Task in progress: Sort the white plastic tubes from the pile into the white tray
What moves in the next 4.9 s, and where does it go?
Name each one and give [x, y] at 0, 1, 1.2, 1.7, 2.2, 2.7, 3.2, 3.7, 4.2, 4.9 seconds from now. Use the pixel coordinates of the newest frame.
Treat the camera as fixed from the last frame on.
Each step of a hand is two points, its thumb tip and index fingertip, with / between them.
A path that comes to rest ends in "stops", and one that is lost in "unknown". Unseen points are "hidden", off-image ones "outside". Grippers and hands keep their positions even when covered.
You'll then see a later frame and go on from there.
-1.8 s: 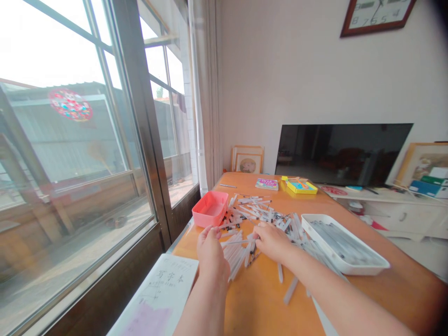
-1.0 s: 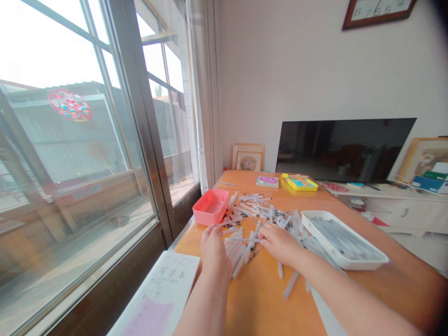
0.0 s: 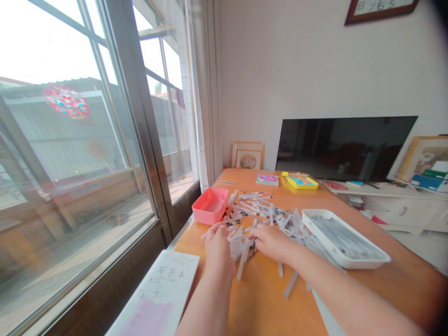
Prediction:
thin black-tipped pen refill: [242, 237] hidden hidden [264, 248] [261, 257] stops
left hand: [225, 226]/[223, 224] [224, 225]/[221, 223] [229, 225]/[225, 224] [236, 221]/[237, 228] [233, 223]/[234, 225] [236, 222]/[237, 226] [237, 224]/[238, 228] [236, 225]/[238, 228] [238, 225]/[239, 230] [242, 222]/[243, 225]
right hand: [259, 241]/[250, 240] [263, 242]/[261, 244] [267, 245]/[266, 247] [275, 243]/[270, 243] [266, 241]/[260, 243] [264, 242]/[260, 243] [263, 246]/[262, 251] [263, 248]/[261, 253] [264, 250]/[258, 251] [276, 222]/[268, 212]

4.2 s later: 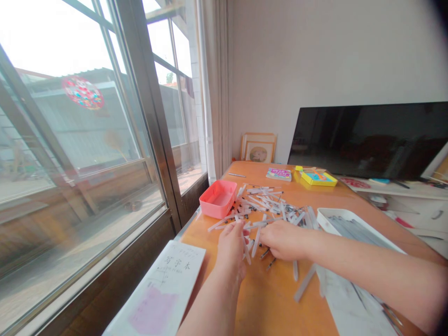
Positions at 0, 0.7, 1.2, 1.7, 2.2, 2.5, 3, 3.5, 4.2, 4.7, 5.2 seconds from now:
translucent white pen barrel: hidden [244, 228] [271, 239] [279, 242] [281, 243] [279, 242] [258, 234] [256, 233] [274, 239] [299, 254] [298, 253]
thin pen ink refill: hidden [286, 216] [311, 206] [311, 208] [297, 220] [293, 218] hidden hidden hidden hidden hidden
left hand: [246, 221]/[246, 227] [251, 219]/[251, 221] [280, 235]/[284, 237] [285, 242]/[292, 243] [286, 242]/[293, 245] [284, 239]/[288, 242] [261, 227]/[265, 228] [259, 225]/[263, 228] [281, 234]/[282, 239] [309, 255]/[310, 255] [308, 256]/[310, 256]
right hand: [272, 249]/[266, 249] [289, 221]/[280, 210] [306, 210]/[297, 216] [303, 210]/[297, 211] [294, 220]/[287, 211] [302, 214]/[292, 212] [297, 228]/[292, 229] [282, 221]/[281, 223] [291, 221]/[289, 222] [320, 245]/[313, 243] [314, 248]/[308, 246]

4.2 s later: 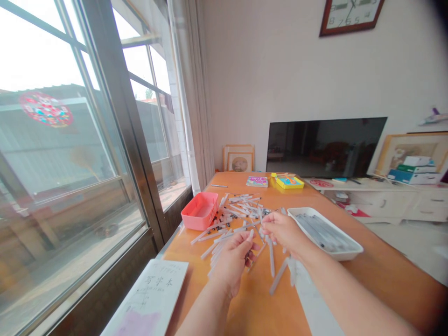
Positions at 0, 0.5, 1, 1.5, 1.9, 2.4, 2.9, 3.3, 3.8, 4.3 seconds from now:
translucent white pen barrel: [249, 241] [267, 251] stops
left hand: [253, 236]/[255, 240] [273, 249]/[277, 250] [273, 250]/[277, 251] [274, 252]/[275, 256] [273, 253]/[274, 259] [273, 253]/[276, 258] [272, 254]/[277, 254] [274, 257]/[279, 255] [271, 256]/[277, 253] [275, 255]/[277, 260]
right hand: [263, 224]/[262, 224] [282, 239]/[278, 239] [278, 243]/[275, 242] [277, 246]/[273, 245] [276, 246]/[274, 251] [276, 244]/[283, 257] [276, 244]/[285, 258] [276, 243]/[283, 258] [276, 244]/[283, 259] [280, 240]/[281, 257]

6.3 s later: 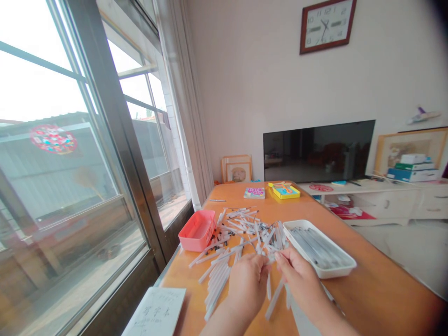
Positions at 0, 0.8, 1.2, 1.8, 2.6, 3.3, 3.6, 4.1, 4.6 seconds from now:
translucent white pen barrel: [265, 264] [237, 252] [237, 252] [237, 248] [234, 247] [238, 249] stops
left hand: [266, 268]/[270, 273] [231, 238]/[231, 243] [231, 238]/[232, 243] [230, 235]/[229, 240] [227, 237]/[225, 242] [228, 238]/[227, 243] [231, 238]/[229, 243] [238, 240]/[238, 246] [243, 243]/[237, 249]
right hand: [277, 254]/[277, 264] [269, 257]/[268, 257] [265, 255]/[266, 257] [258, 252]/[258, 258] [256, 257]/[255, 258] [255, 256]/[257, 259] [253, 255]/[255, 261] [251, 252]/[252, 261] [252, 251]/[253, 262]

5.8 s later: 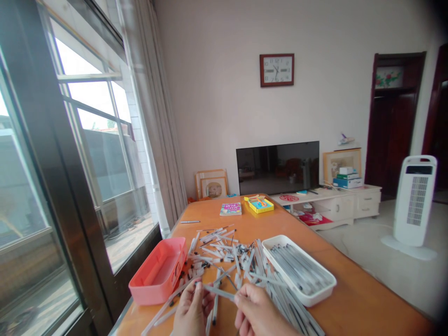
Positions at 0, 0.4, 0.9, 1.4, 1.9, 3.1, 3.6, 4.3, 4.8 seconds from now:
translucent white pen barrel: [215, 290] [213, 295] [214, 289] [220, 285] [224, 281] [302, 258] hidden hidden hidden
right hand: [232, 293]/[236, 306] [230, 303]/[233, 310] [235, 294]/[238, 303] [241, 288]/[242, 297] [251, 277]/[243, 279] [307, 260]/[311, 269] unknown

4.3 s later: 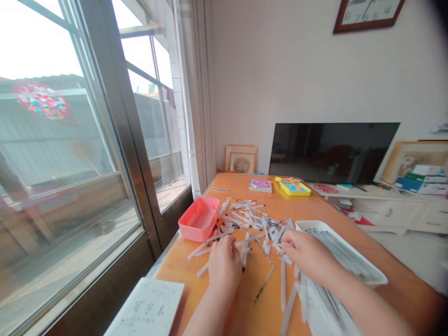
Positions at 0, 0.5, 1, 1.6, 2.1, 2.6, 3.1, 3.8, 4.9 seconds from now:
translucent white pen barrel: hidden hidden hidden hidden hidden [271, 255] [272, 257] [277, 259] [248, 247]
thin pen ink refill: hidden hidden hidden hidden [252, 221] [284, 247] [304, 224] [295, 227] hidden
left hand: [234, 248]/[239, 244] [230, 250]/[237, 244] [232, 250]/[238, 246] [235, 250]/[240, 247] [237, 249]/[241, 238] [266, 261]/[271, 265] [278, 257]/[276, 269] [277, 259]/[283, 272] [252, 241]/[252, 241]
right hand: [286, 245]/[286, 251] [255, 234]/[254, 237] [261, 234]/[260, 236] [241, 220]/[240, 220] [251, 228]/[252, 230] [282, 250]/[280, 254] [292, 226]/[287, 224] [283, 236]/[278, 232] [283, 249]/[277, 249]

